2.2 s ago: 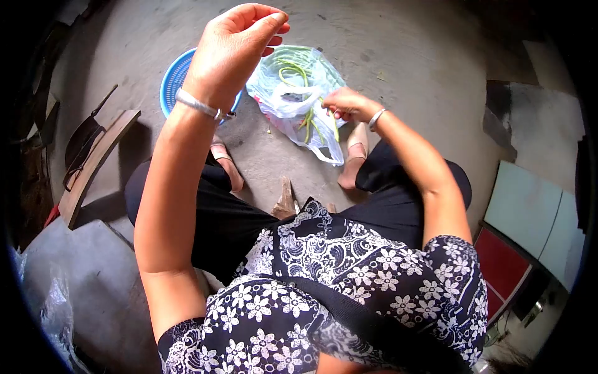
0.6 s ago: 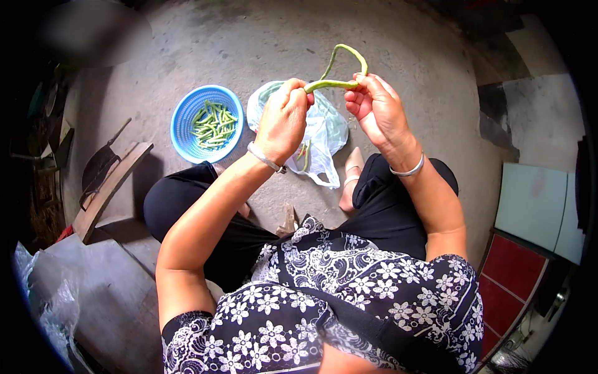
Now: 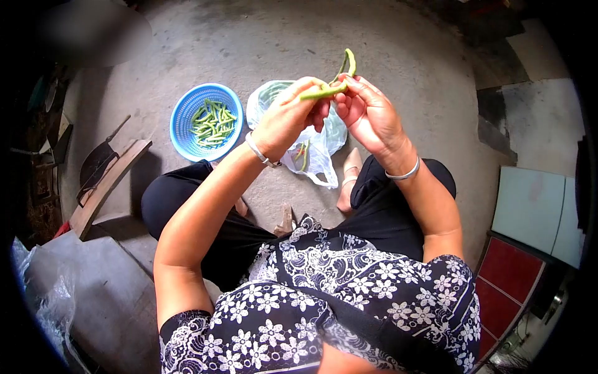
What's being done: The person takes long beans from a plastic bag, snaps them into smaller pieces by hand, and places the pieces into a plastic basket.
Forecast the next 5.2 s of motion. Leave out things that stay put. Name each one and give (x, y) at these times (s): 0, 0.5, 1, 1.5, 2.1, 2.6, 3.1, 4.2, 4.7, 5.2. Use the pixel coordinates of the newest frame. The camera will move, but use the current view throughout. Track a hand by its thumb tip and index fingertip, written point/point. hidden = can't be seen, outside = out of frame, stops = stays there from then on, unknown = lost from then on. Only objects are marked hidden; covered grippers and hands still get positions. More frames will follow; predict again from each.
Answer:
long green bean: (346, 79) (343, 68) (355, 78) (366, 77) (348, 73) (360, 78) (342, 77) (349, 64) (335, 86) (338, 83)
left hand: (318, 86)/(331, 98) (305, 107)/(315, 118) (310, 112)/(306, 121) (260, 65)/(269, 73) (296, 79)/(299, 93) (304, 83)/(310, 97) (307, 88)/(306, 100) (316, 97)/(314, 109) (308, 80)/(314, 94) (313, 86)/(324, 103)
right hand: (356, 80)/(345, 78) (346, 83)/(336, 83) (364, 60)/(355, 67) (365, 74)/(350, 77) (369, 67)/(353, 69) (351, 85)/(333, 88) (361, 70)/(347, 72) (352, 69)/(343, 73) (328, 95)/(316, 90) (355, 69)/(341, 77)

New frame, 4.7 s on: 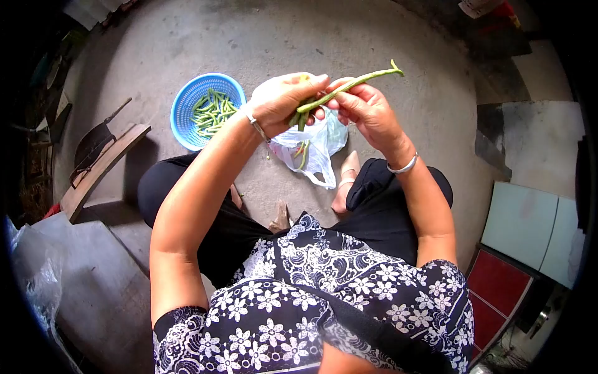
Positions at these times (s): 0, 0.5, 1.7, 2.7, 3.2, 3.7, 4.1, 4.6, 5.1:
long green bean: (349, 85) (353, 83) (354, 93) (357, 87) (356, 81) (356, 89) (339, 69) (341, 99) (364, 88)
left hand: (324, 77)/(328, 91) (328, 83)/(336, 102) (336, 98)/(330, 110) (331, 87)/(333, 99) (332, 98)/(329, 108) (335, 114)/(330, 118) (304, 63)/(307, 71) (346, 98)/(347, 109) (294, 58)/(297, 69)
right hand: (342, 94)/(330, 88) (370, 71)/(357, 77) (376, 73)/(365, 78) (351, 91)/(343, 87) (368, 78)/(358, 76) (374, 66)/(369, 67) (373, 74)/(366, 71) (361, 82)/(349, 86) (368, 86)/(356, 80)

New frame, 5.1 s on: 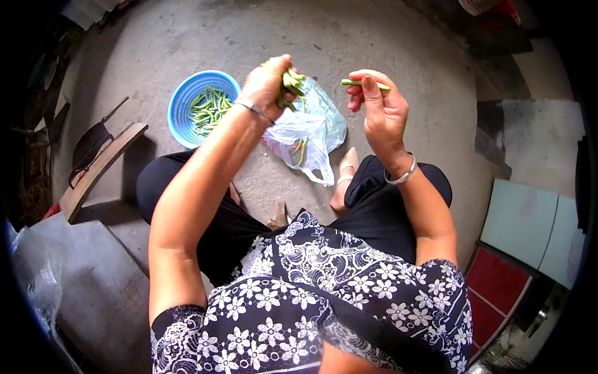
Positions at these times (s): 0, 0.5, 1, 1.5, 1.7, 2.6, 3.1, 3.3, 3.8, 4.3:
long green bean: (361, 84) (335, 93) (328, 111) (310, 109) (303, 112) hidden hidden hidden hidden hidden
wavy pale green long bean: hidden hidden hidden hidden hidden (313, 97) (313, 97) (313, 97) (313, 112) (317, 95)
translucent plastic bag of beans: (305, 125) (305, 125) (305, 125) (305, 125) (305, 125) (300, 117) (313, 110) (311, 108) (308, 105) (302, 115)
left hand: (290, 54)/(294, 65) (340, 96)/(331, 86) (325, 111)/(319, 103) (315, 124)/(310, 120) (316, 118)/(310, 123) (240, 83)/(224, 70) (276, 95)/(273, 82) (275, 135)/(280, 124) (272, 140)/(274, 128) (272, 129)/(275, 122)
right hand: (365, 82)/(353, 76) (332, 109)/(323, 100) (336, 114)/(330, 105) (328, 127)/(323, 120) (326, 121)/(323, 114) (307, 171)/(305, 169) (279, 133)/(276, 119) (271, 142)/(265, 130) (309, 143)/(310, 149) (313, 106)/(313, 113)

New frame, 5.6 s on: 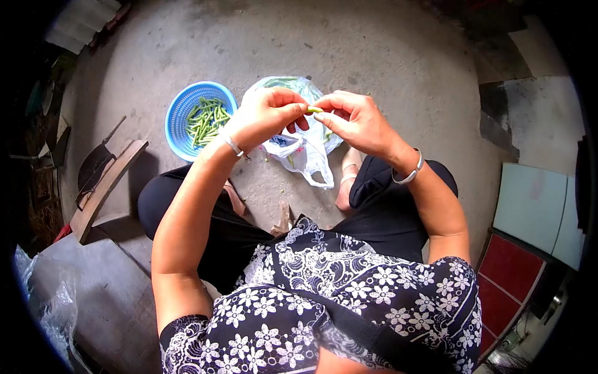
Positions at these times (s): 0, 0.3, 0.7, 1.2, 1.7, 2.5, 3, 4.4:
wavy pale green long bean: (316, 110) (312, 113) (311, 106) (309, 96) (313, 94) (287, 72) (349, 74) (304, 94)
left hand: (304, 106)/(308, 114) (307, 113)/(303, 115) (308, 99)/(311, 104) (311, 89)/(316, 97) (290, 132)/(287, 133) (310, 97)/(320, 108) (300, 98)/(312, 108) (314, 104)/(311, 121)
right hand: (321, 116)/(315, 110) (319, 115)/(318, 111) (320, 104)/(321, 105) (320, 92)/(317, 88) (369, 58)/(355, 56) (343, 85)/(331, 84) (336, 84)/(325, 87) (358, 77)/(362, 77)

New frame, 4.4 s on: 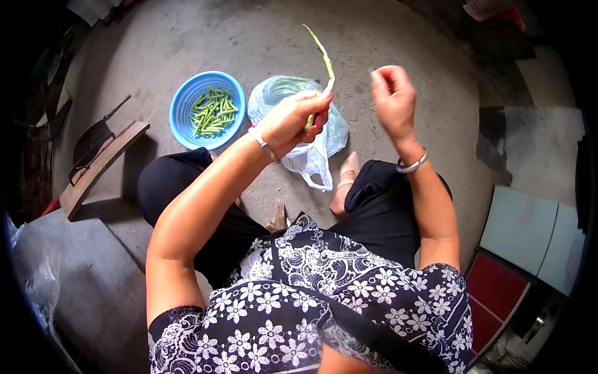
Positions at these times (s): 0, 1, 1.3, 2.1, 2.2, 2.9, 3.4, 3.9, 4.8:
wavy pale green long bean: (330, 73) (353, 74) (368, 66) (352, 76) (344, 72) (340, 75) (349, 90) (356, 73) (346, 63)
left hand: (331, 94)/(325, 111) (345, 101)/(354, 114) (335, 91)/(339, 112) (340, 85)/(341, 107) (340, 86)/(339, 107) (335, 89)/(333, 108) (342, 111)/(339, 129) (343, 97)/(346, 112) (332, 81)/(334, 98)
right hand: (375, 75)/(378, 77) (355, 76)/(350, 79) (355, 82)/(357, 81) (352, 82)/(347, 83) (351, 83)/(347, 85) (382, 70)/(383, 70) (366, 74)/(349, 77) (353, 82)/(346, 84) (348, 87)/(346, 91)

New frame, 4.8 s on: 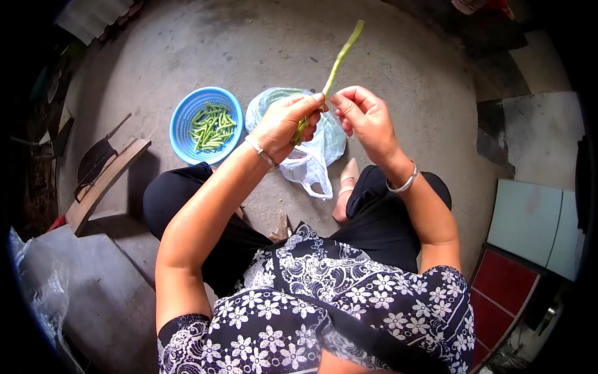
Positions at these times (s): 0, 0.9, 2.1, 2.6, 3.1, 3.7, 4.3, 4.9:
wavy pale green long bean: (333, 75) (333, 81) (342, 112) (331, 98) (333, 99) (314, 113) (262, 91) hidden
left hand: (320, 94)/(323, 110) (325, 104)/(323, 120) (336, 121)/(340, 130) (310, 94)/(315, 105) (329, 105)/(326, 119) (331, 116)/(321, 116) (249, 70)/(257, 74) (266, 124)/(262, 117)
right hand: (335, 99)/(334, 103) (353, 94)/(351, 94) (347, 94)/(340, 95) (347, 94)/(345, 95) (339, 98)/(334, 102) (329, 101)/(329, 105) (323, 111)/(321, 121) (289, 204)/(286, 202)

